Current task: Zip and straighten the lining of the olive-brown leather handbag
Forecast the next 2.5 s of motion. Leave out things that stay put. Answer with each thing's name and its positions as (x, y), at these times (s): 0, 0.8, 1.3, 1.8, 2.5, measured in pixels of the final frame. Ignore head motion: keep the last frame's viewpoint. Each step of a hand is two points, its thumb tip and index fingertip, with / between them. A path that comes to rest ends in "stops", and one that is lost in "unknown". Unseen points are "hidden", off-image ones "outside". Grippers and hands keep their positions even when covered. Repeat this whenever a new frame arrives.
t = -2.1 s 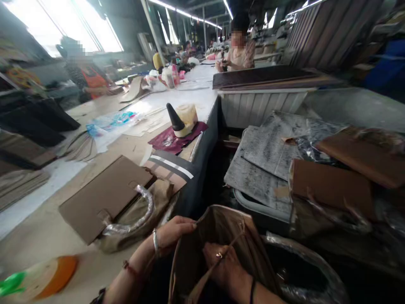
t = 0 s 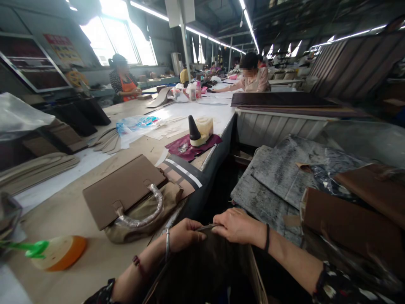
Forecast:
brown leather handbag with bare handles: (209, 270) (207, 268) (212, 262) (218, 262) (220, 256)
left hand: (209, 239)/(205, 242) (213, 241)/(210, 243) (211, 229)/(213, 225) (210, 225)/(211, 219) (209, 225)/(209, 227)
right hand: (213, 229)/(217, 231) (215, 236)/(220, 233) (223, 230)/(217, 214) (231, 225)/(234, 228) (225, 222)/(231, 224)

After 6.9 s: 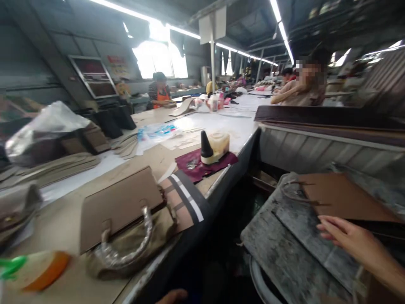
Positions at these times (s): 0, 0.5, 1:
olive-brown leather handbag with pulled-out lining and wrapped handles: (125, 220) (130, 210) (136, 210)

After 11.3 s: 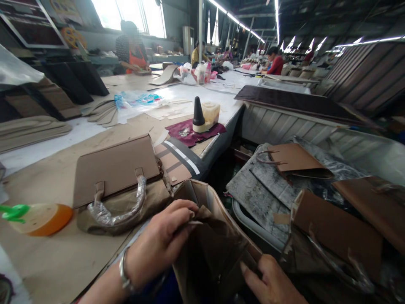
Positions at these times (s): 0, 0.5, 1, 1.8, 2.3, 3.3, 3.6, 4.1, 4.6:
olive-brown leather handbag with pulled-out lining and wrapped handles: (209, 249) (217, 246) (216, 256) (222, 248) (222, 241) (219, 237) (220, 236) (219, 234) (219, 232)
left hand: (190, 223)/(190, 232) (207, 219)/(204, 222) (211, 211)/(200, 215) (220, 208)/(213, 216) (220, 207)/(215, 216) (215, 206)/(211, 214) stops

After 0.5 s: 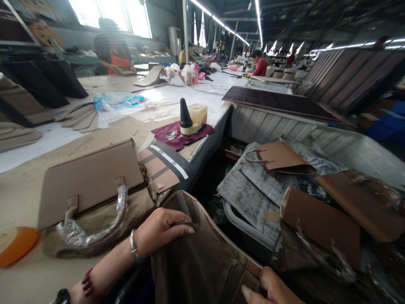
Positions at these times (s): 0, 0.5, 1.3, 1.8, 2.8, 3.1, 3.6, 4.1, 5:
olive-brown leather handbag with pulled-out lining and wrapped handles: (206, 258) (206, 268) (212, 258) (212, 249) (210, 244) (211, 243) (210, 241) (210, 239) (208, 243)
left hand: (194, 228)/(192, 231) (200, 218)/(189, 224) (210, 214)/(202, 223) (210, 213)/(205, 223) (206, 211)/(202, 220) stops

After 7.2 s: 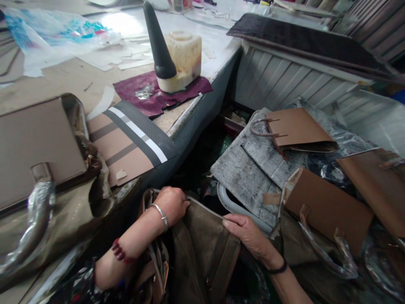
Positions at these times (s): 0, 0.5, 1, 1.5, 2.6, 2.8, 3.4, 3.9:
olive-brown leather handbag with pulled-out lining and wrapped handles: (193, 253) (192, 256) (191, 255) (188, 256) (185, 265) (184, 263) (189, 257) (184, 262)
left hand: (189, 200)/(183, 209) (188, 202)/(181, 209) (185, 201)/(179, 209) (183, 202)/(178, 209) (171, 199)/(167, 206) (171, 199)/(167, 206) (171, 197)/(168, 203) (171, 205)/(167, 212)
right hand: (222, 222)/(216, 225) (214, 221)/(220, 231) (200, 215)/(211, 222) (188, 212)/(198, 216) (185, 217)/(189, 222) (188, 218)/(179, 213) (183, 217)/(189, 219) (180, 213)/(186, 217)

